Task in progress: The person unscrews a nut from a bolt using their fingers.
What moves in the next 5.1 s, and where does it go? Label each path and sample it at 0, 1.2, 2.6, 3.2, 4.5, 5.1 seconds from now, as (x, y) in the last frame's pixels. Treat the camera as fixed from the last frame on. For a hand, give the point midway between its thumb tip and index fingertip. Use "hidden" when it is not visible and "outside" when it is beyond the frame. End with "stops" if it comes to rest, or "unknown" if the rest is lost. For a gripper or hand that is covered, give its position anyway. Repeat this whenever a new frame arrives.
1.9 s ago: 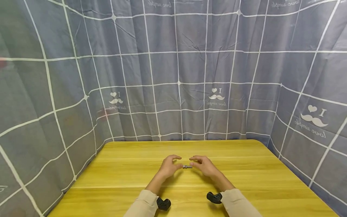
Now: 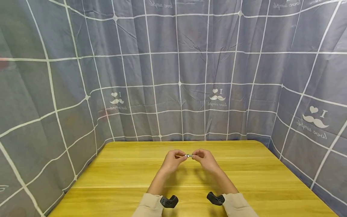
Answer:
silver metal bolt: (189, 156) (185, 148) stops
small metal nut: (188, 156) (185, 147) stops
left hand: (185, 157) (181, 148) stops
right hand: (190, 156) (184, 148) (183, 145) (183, 145) (184, 148) (183, 148)

